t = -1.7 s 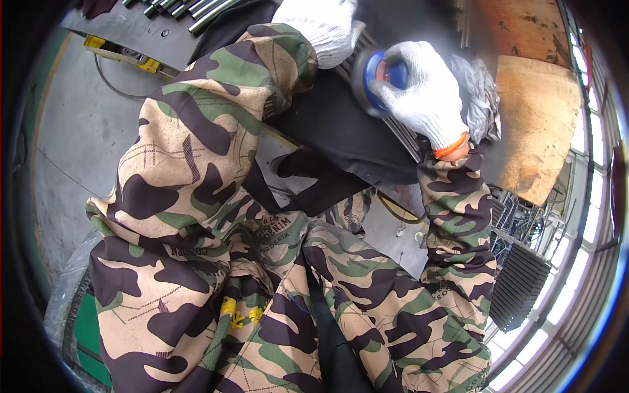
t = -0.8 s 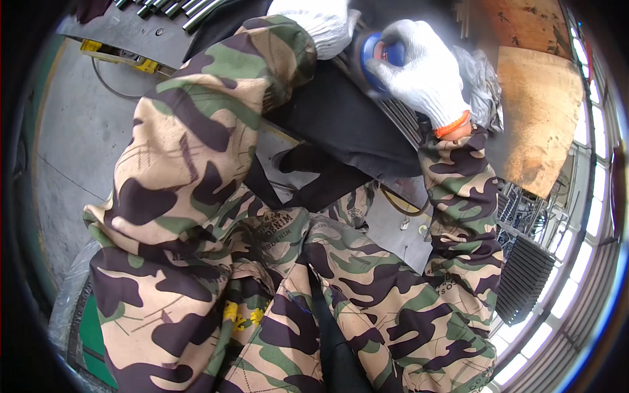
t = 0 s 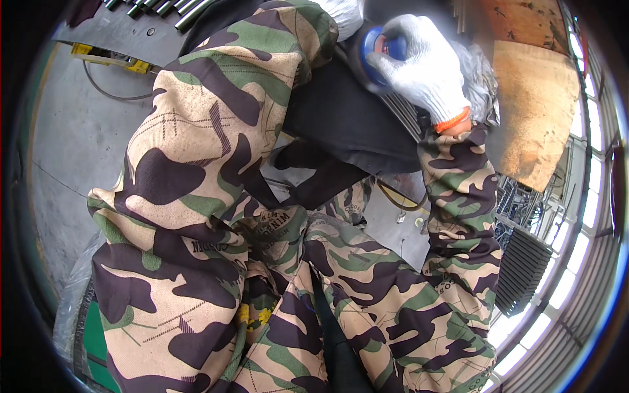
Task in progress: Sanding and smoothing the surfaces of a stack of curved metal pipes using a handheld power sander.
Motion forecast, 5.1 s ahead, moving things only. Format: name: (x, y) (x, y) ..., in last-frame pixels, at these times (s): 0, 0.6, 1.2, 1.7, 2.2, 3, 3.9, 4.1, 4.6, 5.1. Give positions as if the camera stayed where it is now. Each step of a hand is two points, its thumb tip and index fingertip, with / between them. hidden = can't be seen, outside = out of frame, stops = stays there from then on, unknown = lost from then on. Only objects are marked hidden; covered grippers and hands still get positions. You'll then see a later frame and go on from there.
blue and orange air sander: (378, 55) (378, 53) (381, 65) (392, 65) (383, 65) (375, 49) (377, 53) (383, 46) (379, 40) (380, 50)
row of six dull metal pipes: (349, 49) (345, 50) (342, 42) (349, 60) (337, 60) (331, 43) (327, 40) (332, 44) (333, 42) (338, 49)
left hand: outside (353, 1)/outside outside (334, 4)/outside (316, 16)/outside (327, 1)/outside outside outside outside outside
right hand: (377, 48)/(387, 33) (376, 44)/(391, 31) (383, 56)/(401, 46) (400, 60)/(408, 54) (390, 64)/(396, 52) (383, 44)/(388, 28) (387, 48)/(395, 38) (393, 38)/(400, 31) (387, 34)/(397, 28) (388, 40)/(393, 24)

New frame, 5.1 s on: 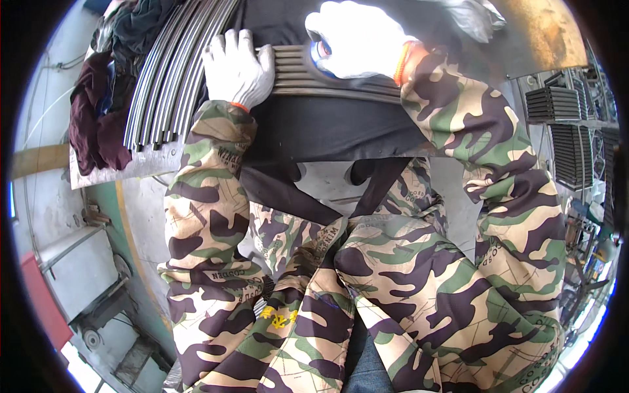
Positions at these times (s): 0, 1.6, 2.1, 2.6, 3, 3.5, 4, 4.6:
blue and orange air sander: (322, 54) (323, 61) (341, 59) (318, 71) (319, 71) (311, 69) (308, 63) (313, 64)
row of six dull metal pipes: (307, 74) (308, 85) (317, 85) (300, 85) (296, 79) (292, 76) (292, 73) (296, 67)
left hand: (262, 47)/(251, 36) (259, 59)/(242, 41) (254, 58)/(239, 43) (260, 62)/(244, 40) (257, 53)/(243, 39) (258, 48)/(242, 37) (264, 42)/(247, 29) (266, 36)/(246, 23)
right hand: (318, 43)/(312, 27) (323, 44)/(325, 35) (341, 45)/(346, 36) (330, 60)/(322, 46) (318, 56)/(315, 45) (312, 60)/(311, 47) (310, 53)/(310, 42) (308, 52)/(306, 41)

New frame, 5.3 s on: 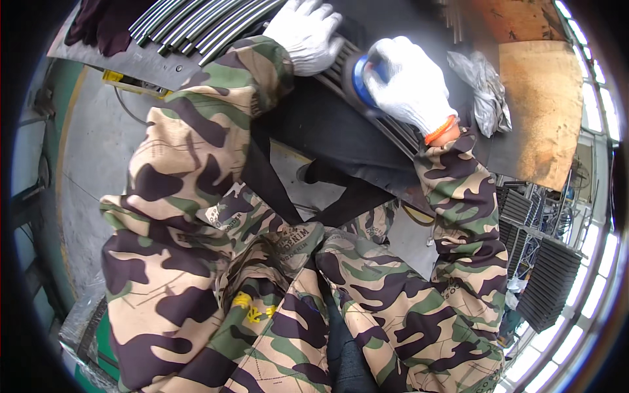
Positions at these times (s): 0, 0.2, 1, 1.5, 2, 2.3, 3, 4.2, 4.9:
blue and orange air sander: (368, 80) (363, 84) (374, 76) (375, 80) (377, 84) (386, 104) (370, 99) (365, 90) (360, 95)
row of six dull metal pipes: (340, 67) (337, 65) (345, 81) (345, 81) (345, 79) (346, 81) (338, 76) (334, 80) (330, 77)
left hand: (338, 33)/(331, 10) (335, 27)/(326, 7) (336, 36)/(325, 4) (333, 38)/(323, 11) (336, 36)/(328, 8) (335, 37)/(326, 10) (332, 41)/(325, 11) (327, 46)/(321, 15) (327, 44)/(323, 13)
right hand: (371, 67)/(376, 59) (369, 68)/(373, 58) (377, 64)/(382, 54) (377, 68)/(383, 59) (381, 71)/(386, 61) (390, 91)/(395, 81) (376, 86)/(381, 75) (368, 76)/(375, 64) (365, 80)/(369, 66)

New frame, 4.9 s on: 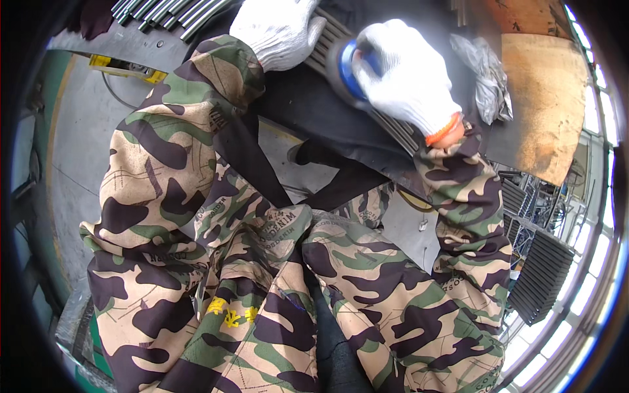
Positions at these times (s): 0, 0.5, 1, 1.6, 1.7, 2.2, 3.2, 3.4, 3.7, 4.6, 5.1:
blue and orange air sander: (356, 69) (384, 97) (398, 79) (377, 53) (378, 54) (430, 75) (481, 105) (481, 105) (481, 105) (481, 105) (479, 99)
row of six dull metal pipes: (323, 51) (329, 67) (345, 63) (323, 71) (316, 70) (321, 68) (334, 66) (336, 63) (341, 65) (360, 70) (367, 71)
left hand: (321, 17)/outside (315, 20)/outside (319, 17)/outside (305, 13)/outside (300, 14)/outside (286, 13)/outside (283, 51)/outside (279, 62)/outside (284, 71)/(297, 4) (276, 68)/(299, 0) (296, 47)/outside
right hand: (362, 54)/(367, 40) (396, 86)/(402, 74) (395, 74)/(398, 63) (362, 43)/(365, 31) (360, 46)/(364, 35) (382, 47)/(382, 29) (370, 112)/(389, 77) (362, 122)/(380, 84) (374, 116)/(387, 80) (422, 97)/(432, 79) (482, 89)/(500, 79)

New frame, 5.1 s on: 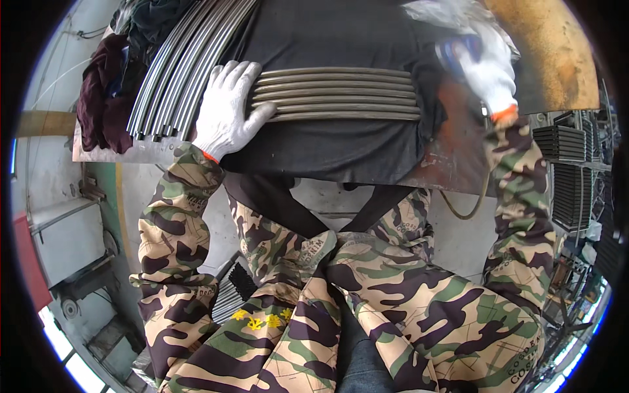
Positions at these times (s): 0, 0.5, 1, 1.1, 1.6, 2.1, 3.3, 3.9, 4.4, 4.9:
blue and orange air sander: (458, 54) (454, 56) (485, 50) (488, 50) (414, 69) (341, 91) (311, 90) (296, 85) (340, 90) (336, 82)
row of six dull metal pipes: (334, 93) (328, 95) (329, 93) (325, 93) (321, 90) (297, 94) (286, 95) (284, 101) (304, 95) (308, 98)
left hand: (266, 107)/(254, 64) (257, 106)/(248, 67) (260, 101)/(247, 65) (256, 103)/(241, 69) (266, 97)/(248, 66) (269, 87)/(252, 60) (261, 90)/(251, 62) (258, 90)/(253, 63) (265, 79)/(257, 54) (261, 86)/(252, 65)
right hand: (453, 42)/(462, 20) (473, 40)/(478, 25) (496, 40)/(489, 33) (506, 40)/(494, 31) (420, 61)/(416, 37) (340, 77)/(341, 57) (305, 78)/(308, 59) (297, 65)/(302, 53) (341, 69)/(350, 55) (336, 65)/(343, 54)

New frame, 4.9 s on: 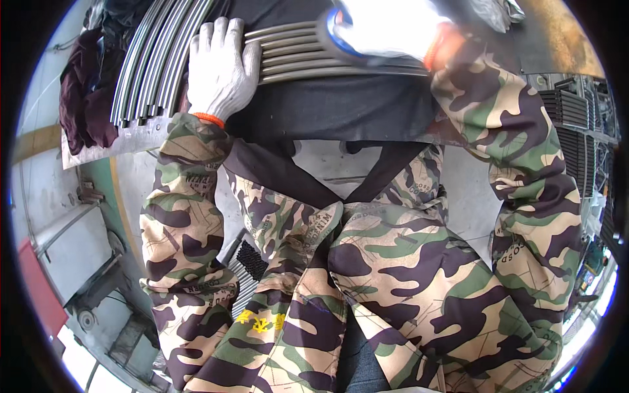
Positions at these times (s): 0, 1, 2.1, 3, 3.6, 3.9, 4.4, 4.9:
blue and orange air sander: (341, 31) (301, 31) (306, 20) (302, 41) (309, 43) (306, 33) (311, 23) (310, 31)
row of six dull metal pipes: (308, 51) (289, 54) (281, 52) (268, 59) (274, 54) (274, 52) (279, 50) (280, 55)
left hand: (253, 42)/(239, 21) (258, 44)/(235, 17) (245, 43)/(221, 21) (250, 40)/(227, 20) stops
right hand: (340, 12)/(347, 1) (292, 8)/outside (289, 5)/outside (292, 20)/(292, 1) (296, 31)/(295, 13) (295, 21)/(295, 2) (294, 12)/outside (290, 20)/(303, 0)

